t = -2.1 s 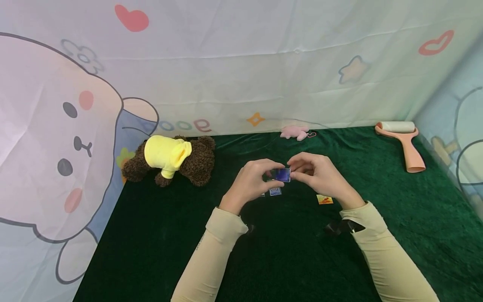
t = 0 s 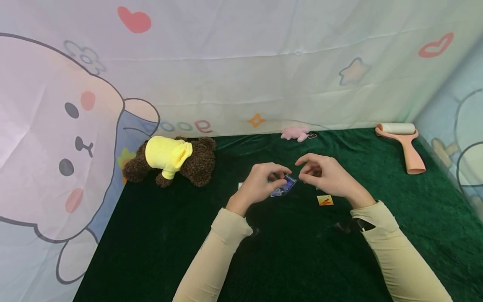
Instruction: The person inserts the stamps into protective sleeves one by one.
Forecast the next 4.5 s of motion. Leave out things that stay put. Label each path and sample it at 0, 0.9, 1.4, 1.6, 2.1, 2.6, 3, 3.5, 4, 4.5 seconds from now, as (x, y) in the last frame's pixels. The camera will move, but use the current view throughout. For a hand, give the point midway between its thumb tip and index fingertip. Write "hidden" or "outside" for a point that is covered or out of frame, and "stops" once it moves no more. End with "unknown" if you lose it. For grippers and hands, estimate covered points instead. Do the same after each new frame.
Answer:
left hand: (284, 176) (288, 178) (285, 180) (285, 178) (275, 182) (280, 184) (294, 183) (314, 180) (318, 178) (317, 179)
right hand: (293, 169) (300, 174) (301, 175) (301, 175) (304, 176) (315, 183) (319, 194) (319, 195) (322, 197) (324, 196)

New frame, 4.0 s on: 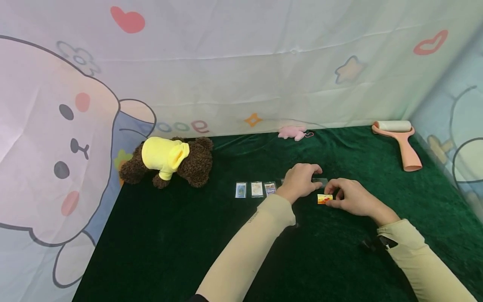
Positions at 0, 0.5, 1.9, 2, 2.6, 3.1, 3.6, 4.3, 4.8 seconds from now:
yellow and orange stamp: (325, 199) (327, 198) (306, 176) (304, 174) (296, 168) (295, 166) (293, 169) (292, 174) (291, 175)
clear protective sleeve: (320, 182) (319, 181) (289, 175) stops
left hand: (315, 176) (315, 177) (282, 175) (281, 175) stops
right hand: (320, 196) (321, 194) (303, 172) (302, 171) (296, 166) (296, 164) (294, 166) (293, 170) (292, 172)

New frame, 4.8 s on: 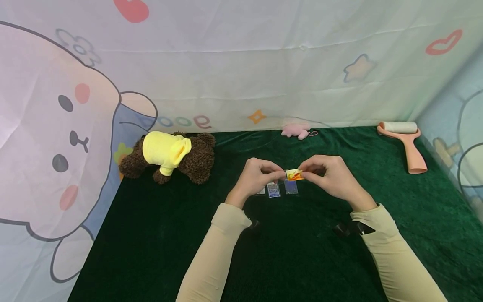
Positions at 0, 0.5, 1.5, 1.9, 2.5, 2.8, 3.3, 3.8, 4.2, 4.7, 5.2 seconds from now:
yellow and orange stamp: (294, 174) (293, 175) (293, 172) (292, 172) (291, 174) (292, 175) (296, 180) (295, 180) (301, 179) (309, 185) (307, 186)
clear protective sleeve: (288, 175) (289, 175) (287, 172) (288, 172) (290, 174) (291, 175) (295, 180) (295, 180) (301, 179) (309, 185) (307, 186)
left hand: (280, 173) (284, 170) (286, 173) (286, 173) (290, 173) (293, 174) (293, 174) (293, 174) (296, 173) (304, 179) (300, 179)
right hand: (296, 171) (294, 171) (294, 169) (294, 167) (293, 167) (294, 168) (293, 171) (301, 165) (315, 162) (318, 161) (319, 161)

